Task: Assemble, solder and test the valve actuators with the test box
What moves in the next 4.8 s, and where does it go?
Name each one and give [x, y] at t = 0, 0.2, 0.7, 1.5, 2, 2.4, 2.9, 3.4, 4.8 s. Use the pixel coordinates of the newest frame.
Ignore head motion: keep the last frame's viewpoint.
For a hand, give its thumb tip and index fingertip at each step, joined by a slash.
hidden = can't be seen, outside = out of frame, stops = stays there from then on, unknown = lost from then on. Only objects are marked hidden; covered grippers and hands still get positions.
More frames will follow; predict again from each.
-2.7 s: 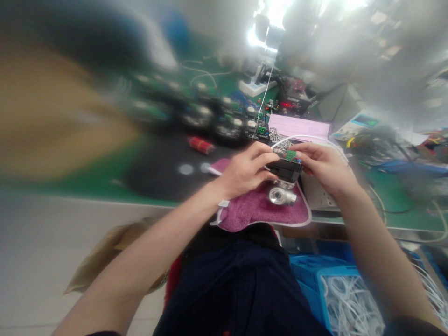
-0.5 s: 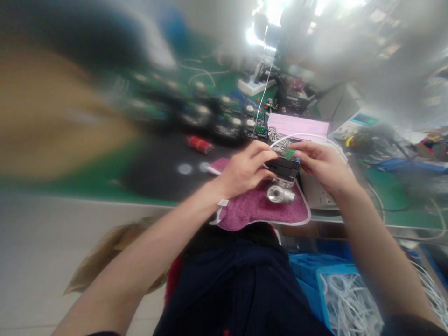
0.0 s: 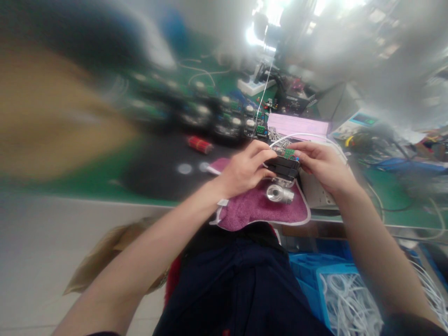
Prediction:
white cable: [307, 134] [307, 134] [314, 141] [309, 143] [310, 142] [311, 142] [312, 142] [312, 142] [307, 143]
left hand: [272, 172]/[277, 157] [272, 172]/[276, 156] [261, 167]/[274, 151] stops
right hand: [291, 154]/[286, 150] [291, 155]/[286, 151] [292, 154]/[288, 151] [288, 154]/[282, 151] [286, 154]/[282, 151] [285, 154]/[282, 151] [287, 154]/[282, 152] [287, 154]/[282, 153] [312, 141]/[309, 139]

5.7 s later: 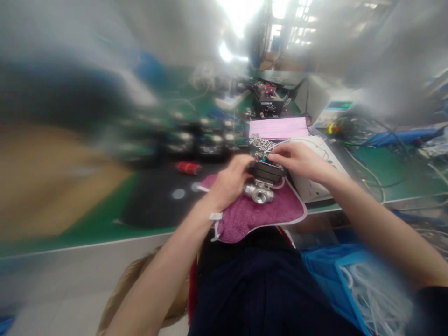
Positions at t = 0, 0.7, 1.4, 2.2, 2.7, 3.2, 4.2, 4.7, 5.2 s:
black valve actuator with metal valve: [264, 177] [263, 177] [263, 178] [263, 178] [262, 178] [264, 177] [263, 179] [264, 183] [259, 187]
white cable: [288, 141] [288, 140] [288, 141] [295, 140] [299, 139] [297, 139] [298, 138] [293, 140] [277, 141]
left hand: [247, 174]/[255, 161] [247, 175]/[255, 161] [247, 174]/[255, 160] [246, 173]/[255, 160] [247, 173]/[254, 160] [247, 173]/[254, 160] [247, 175]/[257, 162] [240, 187]/[251, 173] [238, 202]/[244, 186]
right hand: [268, 158]/[268, 160] [268, 158]/[269, 166] [292, 139]/[289, 143] [304, 147]/[305, 149] [316, 144]/[314, 145] [312, 147]/[312, 144] [313, 146]/[312, 145] [325, 140]/[321, 138] [274, 194]/[270, 181]

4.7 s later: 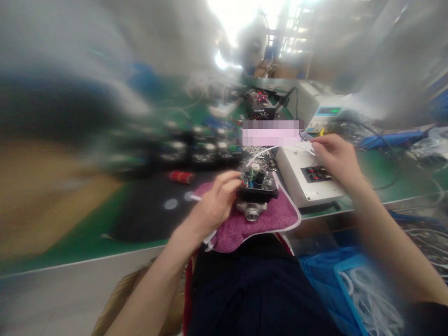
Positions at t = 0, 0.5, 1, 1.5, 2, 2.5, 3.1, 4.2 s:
white cable: [286, 146] [268, 149] stops
left hand: [233, 195]/[244, 181] [232, 210]/[237, 194] [246, 204]/[243, 191] [246, 201]/[246, 194] [246, 202]/[244, 194] [246, 201]/[245, 194] [248, 203]/[242, 193] [249, 203]/[243, 191]
right hand: [316, 145]/[312, 144] [266, 202]/[262, 189] [260, 198]/[257, 187] [259, 198]/[257, 186] [260, 198]/[257, 186] [260, 198]/[258, 187] [257, 195]/[253, 186] [258, 199]/[255, 185]

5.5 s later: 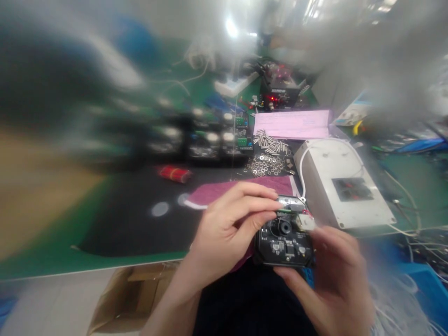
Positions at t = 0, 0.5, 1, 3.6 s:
white cable: [306, 152] [306, 152] [315, 144] [324, 143]
left hand: [268, 212]/[281, 208] [264, 229]/[268, 219] [265, 229]/[272, 220] [265, 219]/[282, 217]
right hand: [284, 260]/[316, 231] [408, 168]/[404, 160] [348, 153]/[344, 153] [374, 191]/[380, 193]

